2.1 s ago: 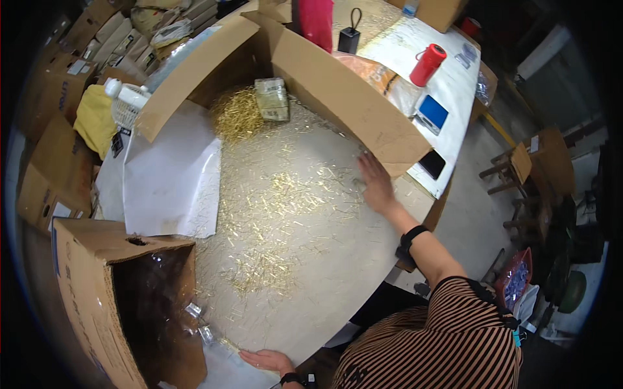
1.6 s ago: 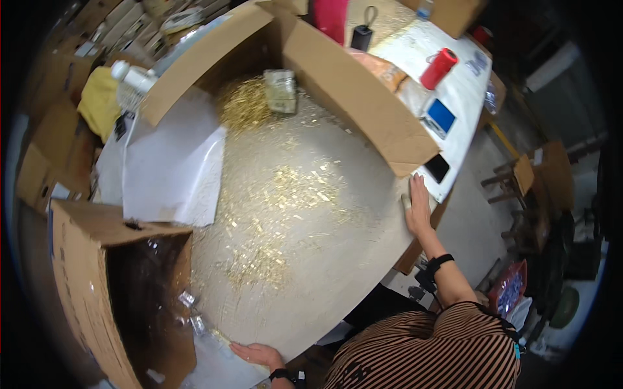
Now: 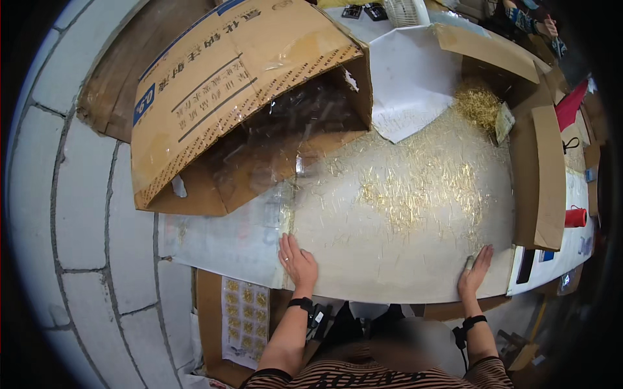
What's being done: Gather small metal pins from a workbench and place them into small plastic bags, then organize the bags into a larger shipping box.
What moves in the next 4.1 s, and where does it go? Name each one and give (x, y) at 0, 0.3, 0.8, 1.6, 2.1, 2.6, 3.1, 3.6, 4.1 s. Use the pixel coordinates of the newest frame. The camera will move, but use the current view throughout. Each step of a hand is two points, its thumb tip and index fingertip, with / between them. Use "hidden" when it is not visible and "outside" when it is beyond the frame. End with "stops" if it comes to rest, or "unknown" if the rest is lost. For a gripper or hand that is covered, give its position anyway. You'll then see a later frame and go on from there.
small clear plastic case: hidden hidden hidden hidden hidden hidden (274, 253) (331, 331) (348, 309)
right hand: (472, 258)/(486, 246) (476, 261)/(488, 247) (476, 261)/(488, 248) (468, 265)/(481, 249) (469, 265)/(481, 248) (466, 253)/(482, 239) (419, 257)/(437, 233) (435, 282)/(445, 269) (381, 258)/(389, 238)

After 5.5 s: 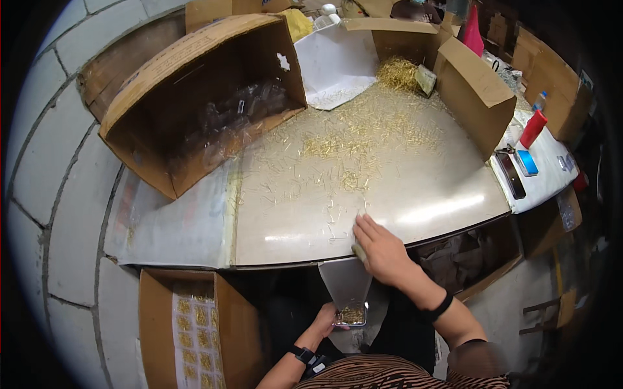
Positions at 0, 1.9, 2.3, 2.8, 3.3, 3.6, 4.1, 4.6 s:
small clear plastic case: (350, 314) (341, 327) (336, 325) (336, 322) (338, 321) (338, 319) (224, 354) outside
bunch of gold metal pins: (350, 315) (341, 323) (337, 322) (337, 320) (336, 322) (338, 319) (231, 350) outside
left hand: (342, 301)/(353, 303) (333, 298)/(350, 305) (324, 296)/(344, 299) (326, 297)/(346, 300) (333, 302)/(342, 297) (328, 299)/(339, 294) (226, 330)/(240, 323) outside
right hand: (360, 247)/(358, 227) (352, 328)/(343, 306) (347, 332)/(336, 303) (353, 329)/(339, 316) (353, 332)/(342, 313) (358, 329)/(346, 312) (371, 303)/(353, 295) (325, 318)/(301, 316)

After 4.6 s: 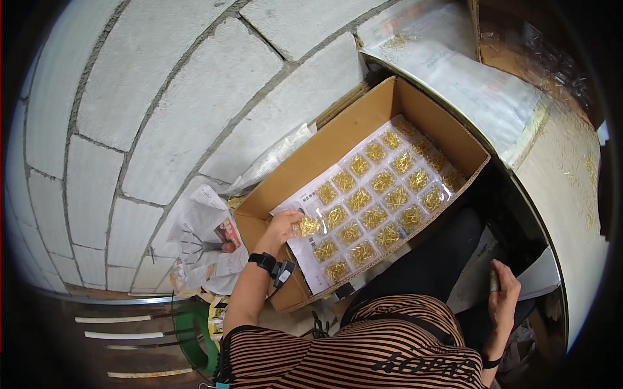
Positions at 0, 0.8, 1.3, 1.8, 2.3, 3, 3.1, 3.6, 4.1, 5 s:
small clear plastic case: (309, 227) (347, 246) stops
small clear plastic case: hidden hidden (549, 93) (540, 148) (543, 174) (473, 270) (477, 280) (485, 296) (483, 294) (479, 291)
bunch of gold metal pins: (309, 227) (347, 246) stops
bunch of gold metal pins: hidden (593, 224) (588, 219) (586, 224) (586, 224) (568, 233) (569, 252) (549, 280) (485, 294) (479, 292)
left hand: (300, 213)/(305, 213) (444, 135)/(444, 137) (553, 115)/(551, 108) (525, 155)/(540, 157) (540, 162)/(534, 157) (477, 251)/(481, 260) (485, 261)/(486, 269) (499, 271)/(499, 285) (496, 272)/(496, 286) (486, 285)/(489, 280)
right hand: (500, 283)/(496, 263) (583, 250)/(589, 236) (573, 249)/(579, 229) (574, 246)/(583, 229) (575, 220)/(587, 214) (569, 223)/(578, 208) (589, 236)/(596, 226) (559, 287)/(571, 270) (536, 322)/(546, 310) (566, 257)/(573, 237)

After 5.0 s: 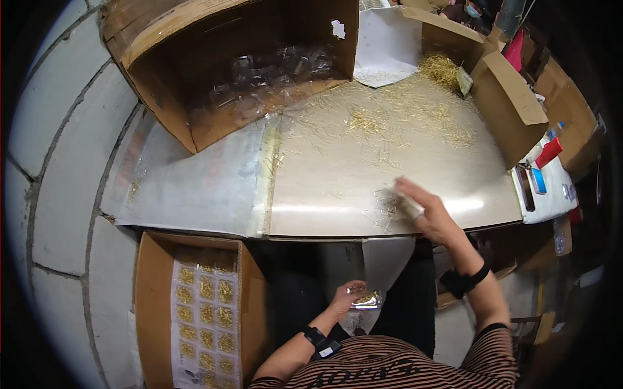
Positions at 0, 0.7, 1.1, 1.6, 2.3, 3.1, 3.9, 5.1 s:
small clear plastic case: (365, 299) (368, 301) (369, 298) (369, 298) (364, 303) (388, 297) (391, 306) (388, 296)
bunch of gold metal pins: (365, 300) (368, 300) (369, 297) (369, 298) (364, 303) hidden (390, 308) (389, 296)
left hand: (365, 291)/(365, 283) (359, 284)/(370, 285) (357, 281)/(369, 281) (359, 281)/(371, 285) (354, 283)/(367, 288) (369, 278)/(385, 282) (388, 293)/(394, 287) (384, 288)/(385, 279)
right hand: (400, 216)/(391, 195) (387, 203)/(388, 181) (371, 217)/(379, 191) (392, 223)/(392, 201) (409, 308)/(404, 298) (385, 318)/(384, 293) (399, 287)/(394, 279) (407, 296)/(405, 287)

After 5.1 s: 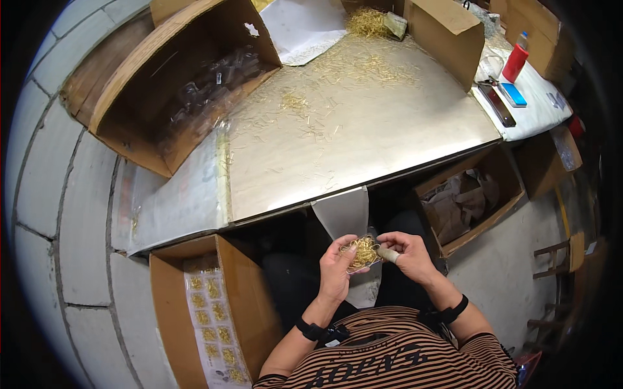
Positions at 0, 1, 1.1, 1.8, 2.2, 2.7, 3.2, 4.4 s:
small clear plastic case: (361, 253) (348, 250) (348, 250) (340, 243) (339, 241) (322, 247) (319, 247) (179, 297)
bunch of gold metal pins: (362, 253) (348, 251) (348, 251) (340, 244) (338, 242) (321, 247) (315, 251) (179, 298)
left hand: (352, 246)/(355, 237) (344, 246)/(341, 234) (345, 247)/(343, 234) (336, 240)/(337, 228) (341, 243)/(338, 228) (335, 245)/(331, 229) (305, 238)/(318, 228) (170, 295)/(178, 289)
right hand: (382, 249)/(379, 240) (377, 250)/(372, 242) (375, 248)/(371, 240) (366, 250)/(363, 236) (356, 248)/(359, 242) (346, 260)/(335, 235) (337, 264)/(321, 237) (349, 235)/(325, 221)

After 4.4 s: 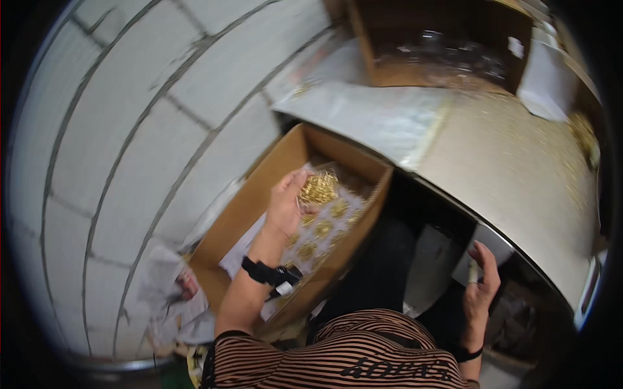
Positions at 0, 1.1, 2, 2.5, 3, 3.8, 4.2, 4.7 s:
small clear plastic case: (318, 187) (247, 256) (245, 250) (251, 253) stops
small clear plastic case: hidden hidden hidden hidden hidden (441, 85) (438, 101) (450, 206)
bunch of gold metal pins: (318, 188) (247, 256) (245, 250) (251, 253) stops
bunch of gold metal pins: hidden hidden hidden hidden (526, 175) (519, 170) (532, 187) (526, 194)
left hand: (302, 176)/(313, 176) (247, 265)/(244, 269) (243, 245)/(244, 244) (247, 250)/(247, 255) (232, 231)/(234, 233) (445, 92)/(437, 92) (425, 100)/(422, 99) (451, 213)/(453, 194)
right hand: (479, 269)/(480, 245) (449, 266)/(444, 251) (441, 271)/(435, 255) (438, 275)/(432, 260) (504, 257)/(507, 240) (529, 194)/(520, 172) (537, 214)/(533, 193) (500, 192)/(510, 173)

